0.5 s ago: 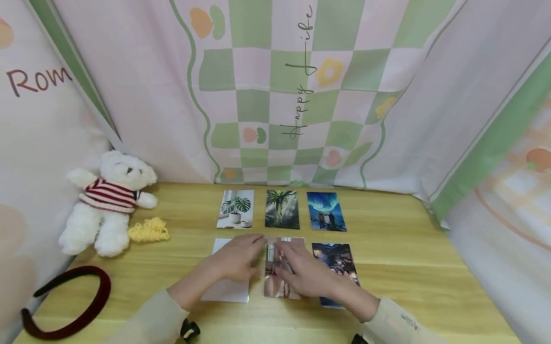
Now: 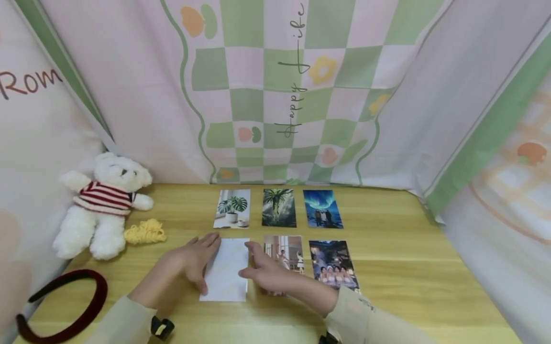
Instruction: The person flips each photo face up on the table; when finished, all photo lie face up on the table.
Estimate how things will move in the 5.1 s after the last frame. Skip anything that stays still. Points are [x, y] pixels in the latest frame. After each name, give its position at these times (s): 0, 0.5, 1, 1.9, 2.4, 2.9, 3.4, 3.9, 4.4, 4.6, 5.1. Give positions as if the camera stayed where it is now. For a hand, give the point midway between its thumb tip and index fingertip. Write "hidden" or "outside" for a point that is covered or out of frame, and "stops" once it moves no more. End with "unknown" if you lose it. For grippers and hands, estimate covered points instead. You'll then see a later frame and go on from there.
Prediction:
photo of a person reading by a window: [226, 269] [225, 269] [226, 269] [225, 269] [228, 267] [228, 265] [229, 267] [228, 263] stops
left hand: [229, 264] [225, 267] [224, 267] [226, 267] [229, 268] [238, 250] [243, 236] [239, 235] [229, 234] [228, 234] [224, 245]
right hand: [254, 255] [257, 252] [263, 249] [259, 249] [261, 246] [255, 244] [248, 240] [240, 252] [235, 276] [235, 275] [240, 282]

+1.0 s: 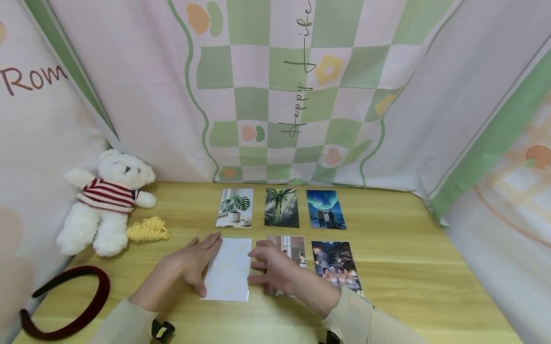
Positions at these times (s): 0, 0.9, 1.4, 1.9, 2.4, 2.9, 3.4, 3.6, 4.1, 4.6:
photo of a person reading by a window: [228, 269] [227, 268] [230, 266] [231, 265] [231, 266] [231, 263] [227, 258] [227, 257] [228, 261] hidden
left hand: [226, 266] [228, 266] [231, 267] [241, 250] [245, 235] [242, 235] [232, 234] [231, 233] [226, 244] unknown
right hand: [265, 249] [261, 249] [263, 246] [257, 244] [251, 240] [242, 251] [237, 275] [237, 274] [243, 281] unknown

